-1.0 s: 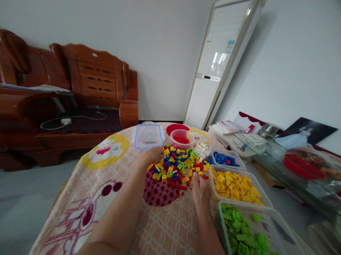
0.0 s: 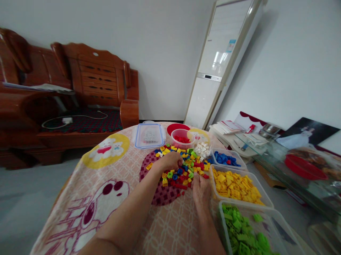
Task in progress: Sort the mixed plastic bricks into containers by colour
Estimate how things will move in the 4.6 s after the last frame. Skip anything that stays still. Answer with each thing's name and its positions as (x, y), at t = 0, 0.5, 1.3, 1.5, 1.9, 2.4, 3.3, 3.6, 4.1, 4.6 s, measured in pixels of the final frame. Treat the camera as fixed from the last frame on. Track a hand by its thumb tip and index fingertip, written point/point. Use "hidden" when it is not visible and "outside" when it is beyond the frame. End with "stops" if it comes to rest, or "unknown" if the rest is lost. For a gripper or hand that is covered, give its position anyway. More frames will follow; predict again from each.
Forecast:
red plastic brick: (199, 166) (199, 166) (199, 166) (199, 166) (199, 167) (185, 142) hidden hidden hidden hidden
left hand: (174, 168)/(181, 168) (177, 170)/(182, 168) (181, 155)/(184, 151) (186, 160)/(188, 156) (196, 170)/(199, 165) (184, 145)/(183, 142) (175, 161)/(178, 161) (176, 162)/(177, 163) (169, 164)/(169, 164) (175, 160)/(176, 159)
right hand: (197, 173)/(192, 183) (196, 173)/(192, 184) (197, 173)/(192, 183) (198, 173)/(193, 181) (198, 172)/(192, 176) (193, 173)/(191, 175) (195, 174)/(196, 168) stops

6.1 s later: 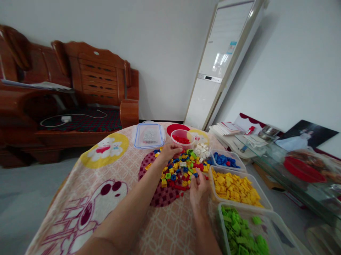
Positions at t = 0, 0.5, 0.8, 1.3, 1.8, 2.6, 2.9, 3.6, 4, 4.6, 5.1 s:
pile of mixed plastic bricks: (181, 166) (182, 169) (181, 167) (178, 164) (176, 163) (176, 163) (175, 163) (171, 163) (178, 165) stops
left hand: (185, 150)/(182, 150) (178, 140)/(176, 139) (175, 138)/(174, 135) (164, 130)/(164, 128) (160, 128)/(161, 127) (162, 128)/(163, 128) (162, 128)/(163, 129) (171, 135)/(172, 135) (177, 164)/(180, 163) (183, 153)/(183, 153) (181, 145)/(181, 140)
right hand: (195, 175)/(196, 169) (169, 195)/(176, 207) (174, 188)/(173, 190) (174, 181)/(170, 171) (155, 189)/(153, 178) (185, 182)/(199, 171) (188, 181)/(201, 172) (182, 174)/(185, 162) (197, 177)/(195, 175) stops

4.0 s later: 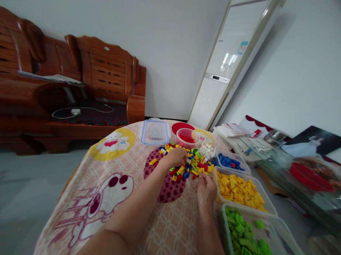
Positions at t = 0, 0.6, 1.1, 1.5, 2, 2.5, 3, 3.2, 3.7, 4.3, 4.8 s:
left hand: (181, 162)/(185, 162) (189, 152)/(188, 152) (187, 144)/(187, 138) (187, 161)/(191, 162) (184, 165)/(186, 165) (188, 144)/(188, 143) (185, 143)/(186, 137) (178, 148)/(180, 148) (165, 162)/(166, 160) (171, 151)/(171, 153) (185, 141)/(183, 140)

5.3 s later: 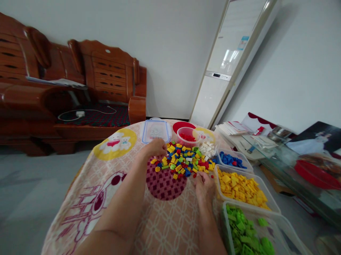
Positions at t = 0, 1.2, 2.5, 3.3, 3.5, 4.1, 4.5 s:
left hand: (166, 155)/(165, 156) (168, 152)/(169, 151) (165, 158)/(167, 158) (169, 160)/(168, 160) (176, 151)/(176, 152) (184, 141)/(184, 135) (185, 168)/(189, 168)

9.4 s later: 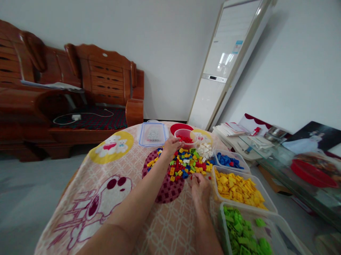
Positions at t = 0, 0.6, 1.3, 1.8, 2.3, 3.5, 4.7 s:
left hand: (183, 142)/(182, 139) (176, 156)/(173, 157) (164, 162)/(165, 163) (175, 169)/(177, 169) (179, 180)/(181, 170) (185, 144)/(184, 136) (172, 165)/(174, 167)
right hand: (195, 176)/(191, 175) (194, 176)/(190, 175) (194, 176)/(190, 176) (188, 177)/(189, 177) (192, 177)/(189, 177) stops

